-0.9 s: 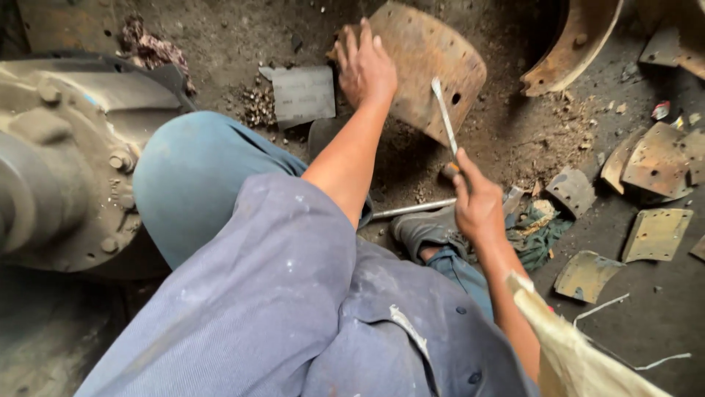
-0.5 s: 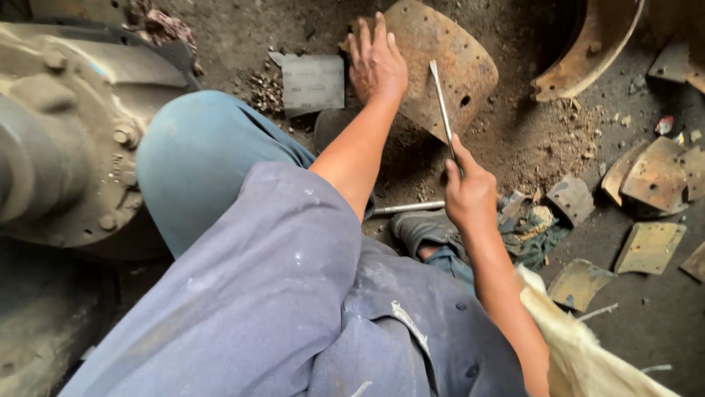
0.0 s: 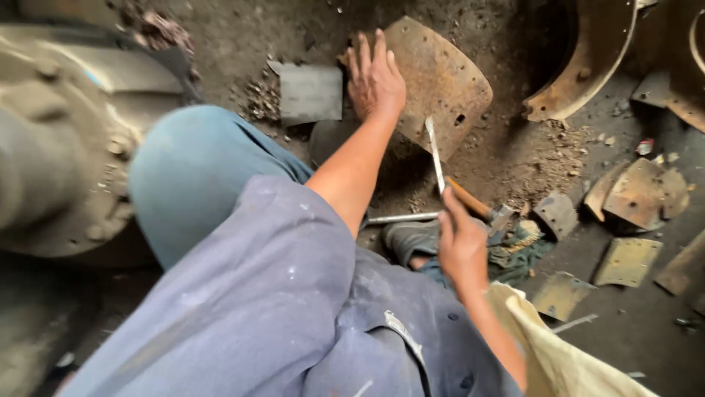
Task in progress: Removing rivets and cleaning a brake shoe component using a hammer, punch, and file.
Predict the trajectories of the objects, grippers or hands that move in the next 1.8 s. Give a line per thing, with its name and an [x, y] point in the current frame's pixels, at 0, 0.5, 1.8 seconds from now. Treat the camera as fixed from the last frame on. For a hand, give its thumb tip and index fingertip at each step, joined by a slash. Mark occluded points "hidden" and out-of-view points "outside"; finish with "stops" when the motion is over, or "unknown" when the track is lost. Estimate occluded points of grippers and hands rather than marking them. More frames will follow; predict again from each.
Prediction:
flat-tipped metal scraping tool: [437, 164] [444, 116] [446, 122]
right hand: [441, 208]/[447, 183] [447, 168]/[453, 140] [454, 162]/[458, 136]

